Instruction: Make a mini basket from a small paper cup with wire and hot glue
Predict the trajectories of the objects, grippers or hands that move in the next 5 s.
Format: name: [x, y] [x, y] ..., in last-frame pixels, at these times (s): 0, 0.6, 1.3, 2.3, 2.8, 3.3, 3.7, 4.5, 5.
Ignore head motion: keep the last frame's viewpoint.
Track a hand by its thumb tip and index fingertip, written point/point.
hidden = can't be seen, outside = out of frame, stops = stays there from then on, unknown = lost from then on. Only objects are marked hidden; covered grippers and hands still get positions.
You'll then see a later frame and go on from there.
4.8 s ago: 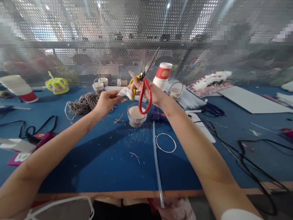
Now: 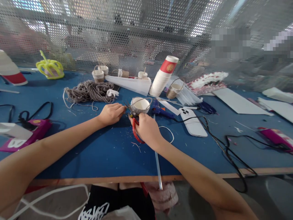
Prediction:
red and yellow scissors: [135, 123] [137, 124] [138, 125] [144, 124] [142, 121] stops
left hand: [124, 109]/[125, 110] [125, 110]/[125, 111] [125, 109]/[124, 111] [124, 110]/[125, 111] [124, 110]/[125, 110] [123, 108]/[125, 109] [122, 106]/[123, 109] [128, 114]/[128, 112] [131, 112]/[127, 114]
right hand: [131, 117]/[137, 119] [129, 120]/[138, 122] [127, 124]/[139, 127] [132, 124]/[137, 126] [131, 121]/[139, 127] [131, 123]/[143, 127] [134, 114]/[143, 125] [134, 114]/[141, 126] [135, 115]/[140, 127]

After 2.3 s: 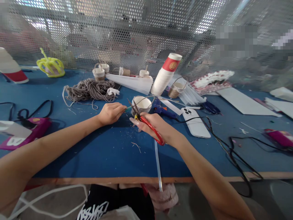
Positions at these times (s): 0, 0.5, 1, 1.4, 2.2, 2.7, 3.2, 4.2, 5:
left hand: [124, 109]/[125, 110] [124, 109]/[125, 109] [122, 107]/[125, 108] [122, 105]/[123, 108] [128, 113]/[128, 111] [131, 111]/[127, 114] [121, 106]/[120, 113] [125, 120]/[124, 122] [124, 114]/[123, 123]
right hand: [132, 123]/[137, 126] [131, 121]/[139, 127] [131, 123]/[144, 127] [134, 113]/[143, 125] [134, 113]/[141, 126] [135, 115]/[141, 127] [134, 114]/[141, 126] [134, 113]/[140, 126] [137, 115]/[141, 126]

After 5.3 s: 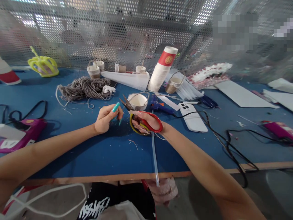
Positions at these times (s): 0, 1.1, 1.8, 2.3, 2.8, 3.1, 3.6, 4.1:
red and yellow scissors: [141, 118] [141, 121] [141, 122] [141, 121] [141, 120] [141, 120] [142, 120] [143, 123]
short piece of gray yarn: hidden hidden hidden hidden [112, 113] [108, 126] stops
left hand: [117, 110]/[118, 119] [115, 110]/[115, 120] [117, 109]/[115, 119] [109, 96]/[108, 111] [118, 96]/[114, 109] [127, 104]/[121, 98] [126, 114]/[126, 96] [124, 120]/[133, 107]
right hand: [134, 111]/[138, 122] [134, 115]/[138, 127] [137, 115]/[140, 127] [143, 111]/[139, 125] [143, 111]/[140, 126] [141, 112]/[140, 125] [141, 109]/[140, 126] [141, 112]/[141, 130]

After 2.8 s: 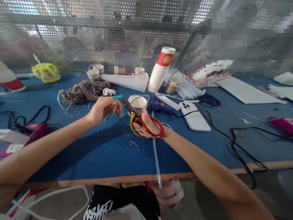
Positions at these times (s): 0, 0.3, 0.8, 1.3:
short piece of gray yarn: [111, 115] [108, 128] stops
left hand: [117, 98]/[113, 111] [126, 105]/[120, 100] [126, 115]/[125, 98] [124, 122]/[132, 109]

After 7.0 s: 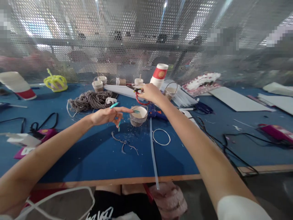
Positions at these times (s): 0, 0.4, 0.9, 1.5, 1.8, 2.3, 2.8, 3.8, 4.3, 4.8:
red and yellow scissors: [137, 93] [139, 103] stops
left hand: [114, 110]/[132, 112] [116, 107]/[128, 108] [117, 113]/[129, 108] [116, 119]/[133, 108] [117, 122]/[134, 108] [120, 121]/[136, 110] [119, 118]/[135, 109] [132, 116]/[143, 113] [137, 110]/[150, 113] [140, 111]/[152, 112]
right hand: [139, 95]/[141, 94] [134, 87]/[134, 86] [135, 118]/[145, 98] [137, 121]/[143, 98] [131, 122]/[139, 108] [139, 114]/[139, 119] [139, 114]/[136, 119] [138, 121]/[132, 121] [141, 117]/[142, 123] [143, 118]/[145, 126]

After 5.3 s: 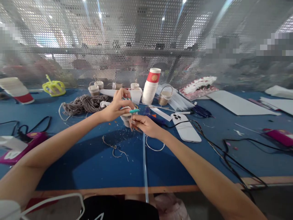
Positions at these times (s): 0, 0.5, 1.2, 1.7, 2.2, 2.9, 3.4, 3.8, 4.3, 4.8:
yarn-wrapped paper cup basket with wire handle: [128, 119] [127, 116] [128, 117] [128, 117] [128, 116] [127, 118] [126, 118] [126, 118] [126, 119] [122, 119]
left hand: [134, 109]/[132, 111] [131, 106]/[130, 111] [132, 103]/[128, 109] [131, 106]/[132, 108] [130, 104]/[133, 102] [130, 106]/[135, 109] [133, 105]/[135, 110] [134, 105]/[133, 110] [129, 103]/[129, 108] [128, 102]/[127, 108]
right hand: [130, 120]/[134, 128] [137, 115]/[139, 123] [134, 116]/[133, 121] [132, 112]/[132, 120] [134, 111]/[132, 118] [134, 113]/[129, 114] [134, 114]/[131, 115] [132, 114]/[129, 115] [134, 113]/[134, 116] [143, 107]/[142, 109]

